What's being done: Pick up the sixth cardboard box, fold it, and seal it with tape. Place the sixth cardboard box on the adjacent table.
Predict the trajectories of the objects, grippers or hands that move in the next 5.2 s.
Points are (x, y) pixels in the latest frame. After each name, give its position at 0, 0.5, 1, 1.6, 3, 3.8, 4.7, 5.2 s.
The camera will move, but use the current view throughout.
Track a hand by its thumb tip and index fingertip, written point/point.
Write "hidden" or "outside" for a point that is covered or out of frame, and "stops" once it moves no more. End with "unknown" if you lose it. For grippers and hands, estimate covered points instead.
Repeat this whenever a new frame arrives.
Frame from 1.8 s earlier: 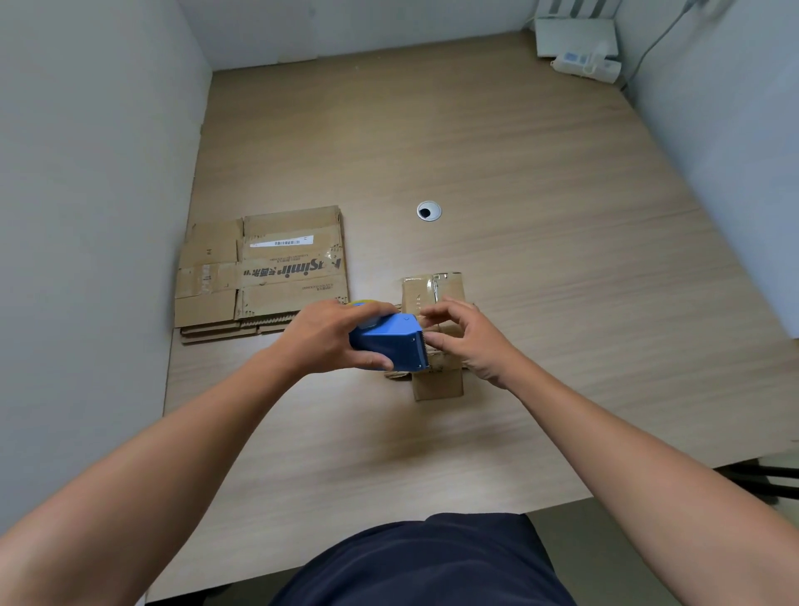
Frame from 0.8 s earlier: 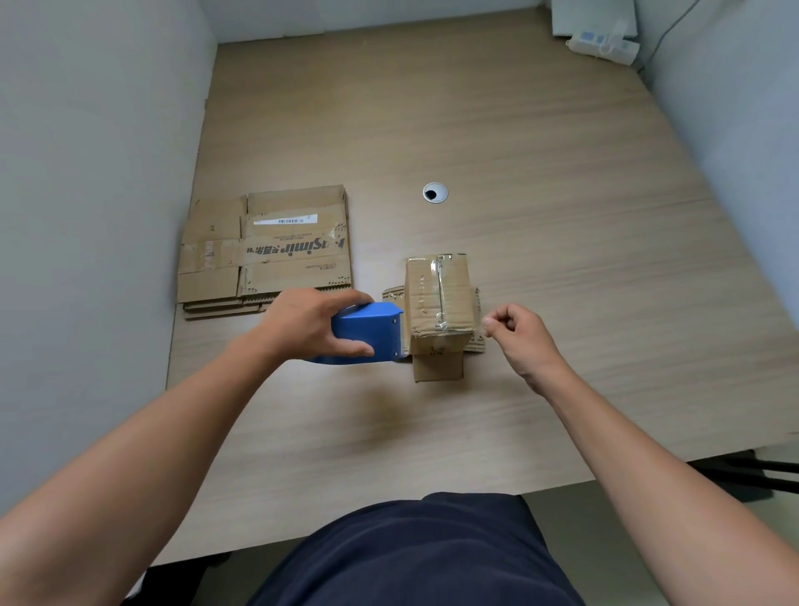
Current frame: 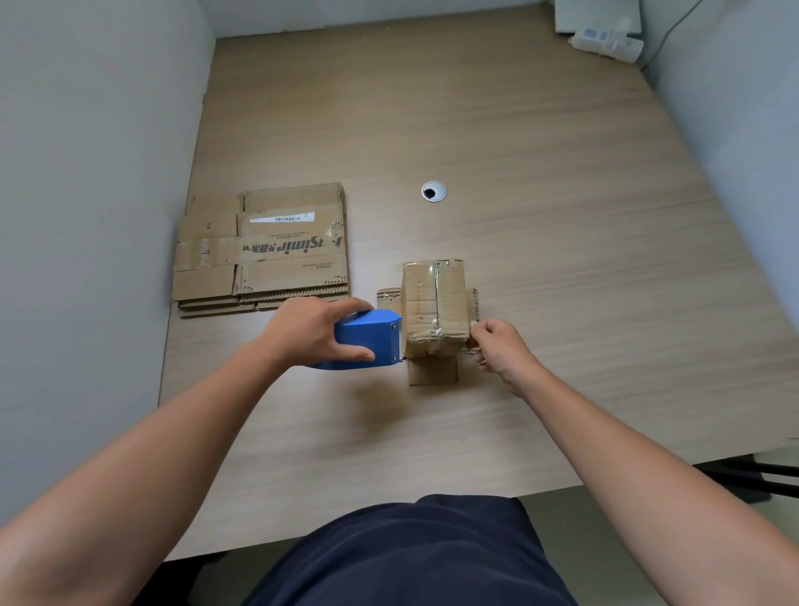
blue tape dispenser: (360, 339) (355, 337) (344, 341) (314, 325) (276, 351) stops
small cardboard box: (436, 315) (423, 309) (420, 311) (420, 309) (416, 310) (453, 281) (564, 340) (552, 372)
left hand: (374, 349)/(369, 304) (371, 348)/(363, 303) (352, 351)/(351, 309) (332, 337)/(313, 314) (378, 298)/(357, 277) (424, 275)/(413, 254) (533, 341)/(515, 307) (537, 425)/(512, 313)
right hand: (470, 319)/(469, 333) (406, 330)/(398, 293) (402, 333)/(393, 302) (404, 330)/(395, 298) (432, 301)/(451, 285) (467, 268)/(480, 240) (587, 345)/(593, 332) (542, 428)/(607, 351)

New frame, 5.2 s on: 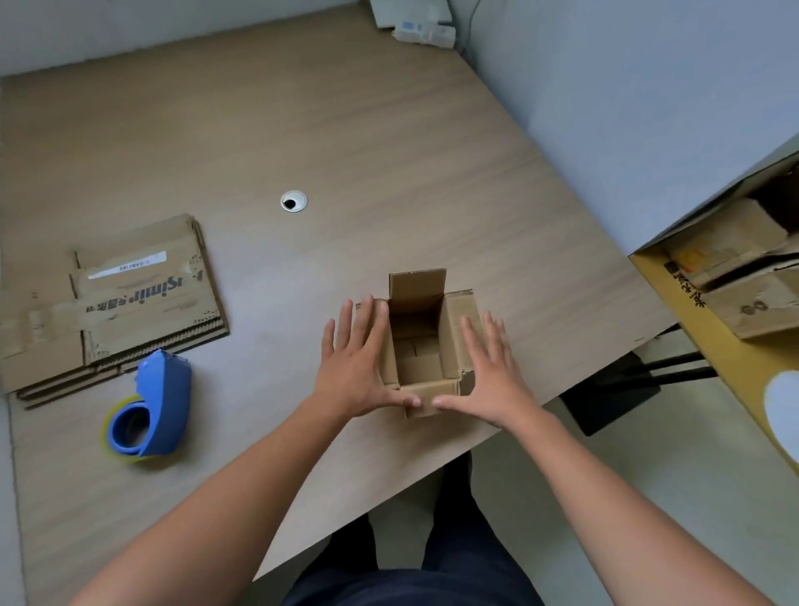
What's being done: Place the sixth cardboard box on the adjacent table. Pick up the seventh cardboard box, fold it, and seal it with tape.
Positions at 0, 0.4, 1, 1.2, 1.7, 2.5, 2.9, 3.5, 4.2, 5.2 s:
small cardboard box: (421, 347) (433, 334) outside outside outside outside outside hidden hidden hidden
cardboard box with barcode labels: (112, 304) (112, 304) (112, 304) (112, 304) (112, 304) (112, 304) (112, 304) (112, 304) (152, 303) (237, 268)
left hand: (422, 399)/(379, 302) (402, 324)/(381, 266) outside outside outside outside outside (295, 424)/(239, 411) (48, 318)/outside (67, 251)/(66, 267)
right hand: (430, 400)/(468, 314) (463, 337)/(463, 328) outside outside outside outside outside (349, 398)/(330, 333) (157, 295)/(164, 255) (273, 205)/(275, 201)

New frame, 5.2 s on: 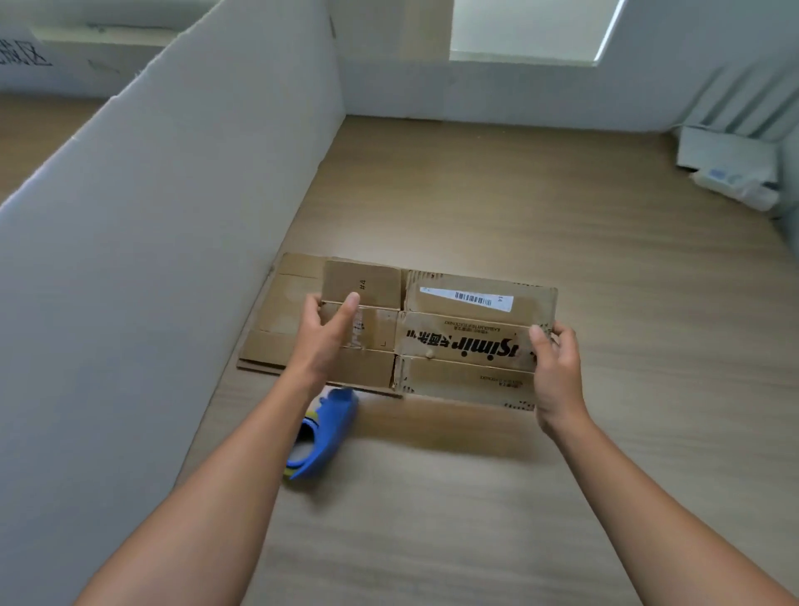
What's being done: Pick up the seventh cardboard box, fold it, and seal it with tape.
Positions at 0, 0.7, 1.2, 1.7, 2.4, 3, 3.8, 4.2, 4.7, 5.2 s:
blue tape dispenser: (322, 435) (322, 435) (322, 435) (322, 435) (322, 435) (322, 435) (342, 423) (464, 460) (468, 466) (467, 472)
cardboard box with barcode labels: (434, 335) (496, 458) (486, 471) (491, 478) (496, 472) (487, 477) (480, 467) (484, 474) (501, 487) (501, 487)
left hand: (355, 295)/(339, 298) (506, 460)/(460, 430) (472, 472)/(494, 457) (508, 544)/(496, 492) (487, 493)/(461, 436) (470, 497)/(443, 443) (360, 443)/(337, 411) (471, 491)/(469, 438) (474, 500)/(471, 447) (473, 506)/(475, 454)
right hand: (531, 329)/(532, 324) (637, 460)/(605, 449) (605, 471)/(586, 457) (605, 464)/(595, 461) (574, 474)/(587, 431) (555, 487)/(564, 448) (508, 494)/(510, 440) (511, 478)/(506, 440) (520, 470)/(516, 467) (521, 466)/(531, 477)

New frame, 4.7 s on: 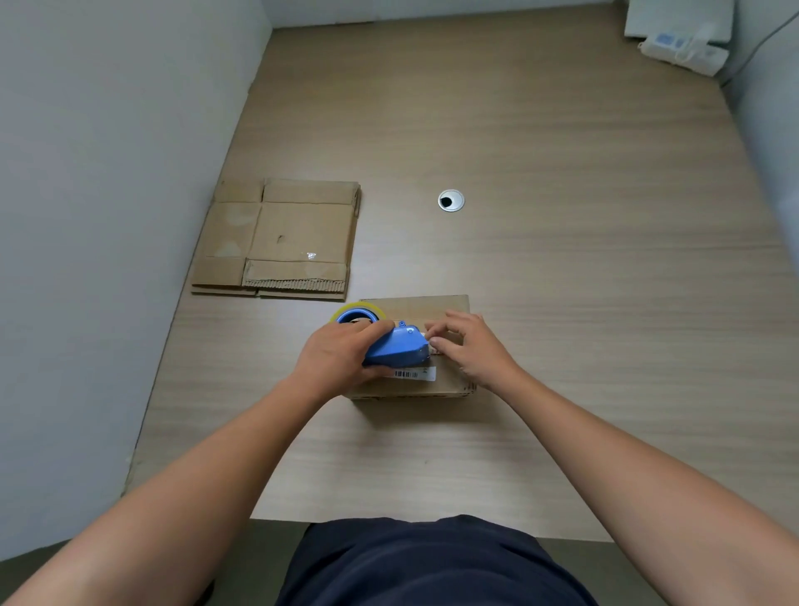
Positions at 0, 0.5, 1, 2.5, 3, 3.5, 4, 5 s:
blue tape dispenser: (387, 342) (387, 347) (389, 355) (393, 356) (300, 349) (286, 346) (296, 335) (257, 325)
cardboard box with barcode labels: (415, 354) (415, 354) (415, 354) (417, 358) (411, 353) (401, 352) (395, 348) (395, 351)
left hand: (391, 367)/(387, 325) (390, 372)/(390, 330) (385, 380)/(392, 337) (393, 381)/(395, 335) (325, 357)/(312, 323) (311, 354)/(304, 325) (317, 351)/(305, 318) (282, 328)/(258, 309)
right hand: (431, 339)/(426, 336) (431, 335)/(438, 342) (489, 355)/(492, 356) (435, 336)/(439, 308) (425, 338)/(438, 308) (412, 346)/(431, 309) (408, 342)/(434, 306) (343, 342)/(362, 308)

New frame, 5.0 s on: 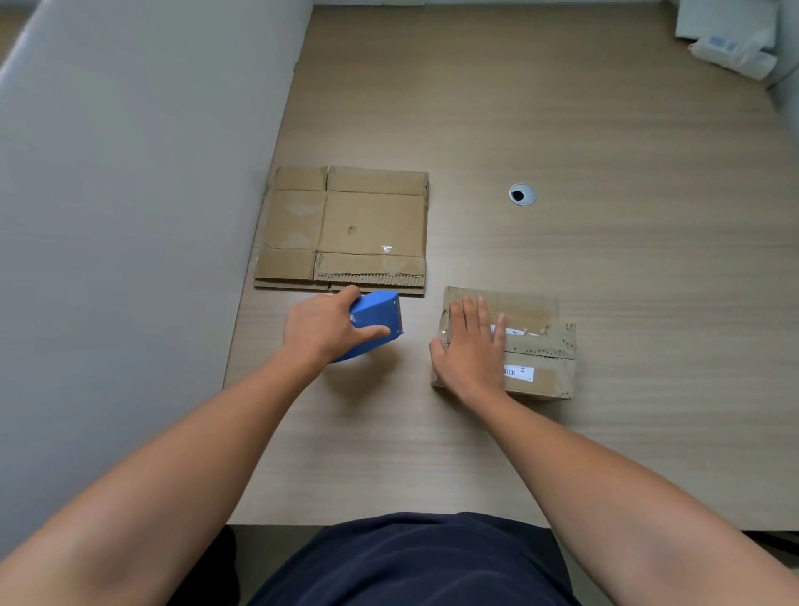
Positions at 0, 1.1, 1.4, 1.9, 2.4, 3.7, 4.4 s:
blue tape dispenser: (366, 321) (418, 333) (454, 343) (463, 354) (459, 363) (427, 372) (421, 370)
cardboard box with barcode labels: (507, 347) (520, 332) (504, 326) (516, 335) stops
left hand: (385, 325)/(353, 304) (435, 350)/(410, 311) (462, 370)/(448, 328) (472, 381)/(463, 338) (468, 389)/(455, 344) (451, 387)/(434, 343) (440, 380)/(426, 345)
right hand: (440, 338)/(455, 303) (478, 392)/(485, 341) (499, 376)/(489, 345) (506, 361)/(501, 363) (517, 365)/(524, 373) (558, 400)/(563, 407) (544, 393)/(540, 402)

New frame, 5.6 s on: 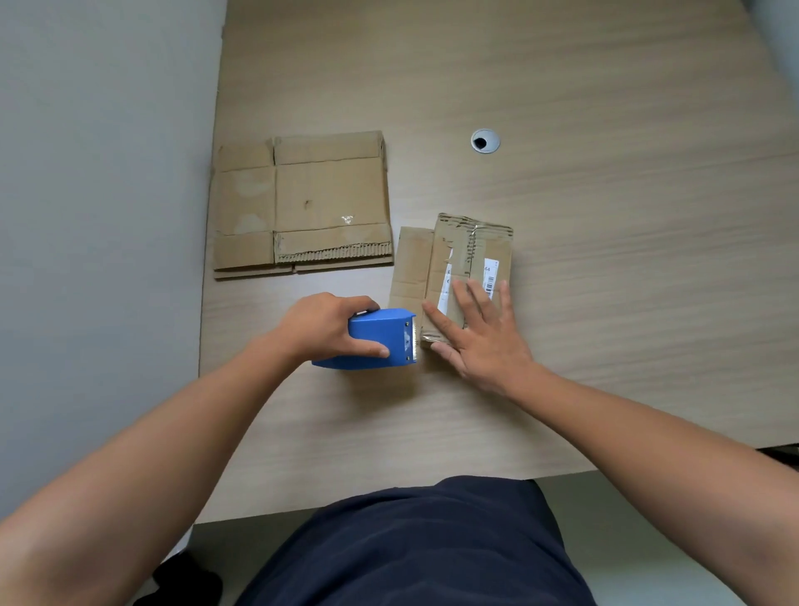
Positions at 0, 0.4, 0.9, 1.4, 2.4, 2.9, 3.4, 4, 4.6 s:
blue tape dispenser: (372, 337) (367, 330) (353, 314) (353, 317) (370, 304) (414, 309) (447, 331) (457, 342) (457, 348)
cardboard box with barcode labels: (464, 282) (462, 284) (465, 282) (464, 283) (476, 289) (517, 314) (518, 291) stops
left hand: (389, 349)/(375, 311) (384, 336)/(366, 307) (377, 321)/(349, 302) (371, 320)/(335, 305) (390, 304)/(348, 295) (433, 307)/(386, 300) (469, 338)/(418, 313) (474, 351)/(431, 322) (475, 359)/(432, 328)
right hand: (436, 340)/(432, 298) (433, 341)/(434, 296) (428, 337)/(436, 294) (438, 353)/(413, 329) (451, 317)/(430, 273) (513, 261)/(523, 239) (504, 330)/(496, 282) (520, 359)/(499, 316) (521, 352)/(496, 308)

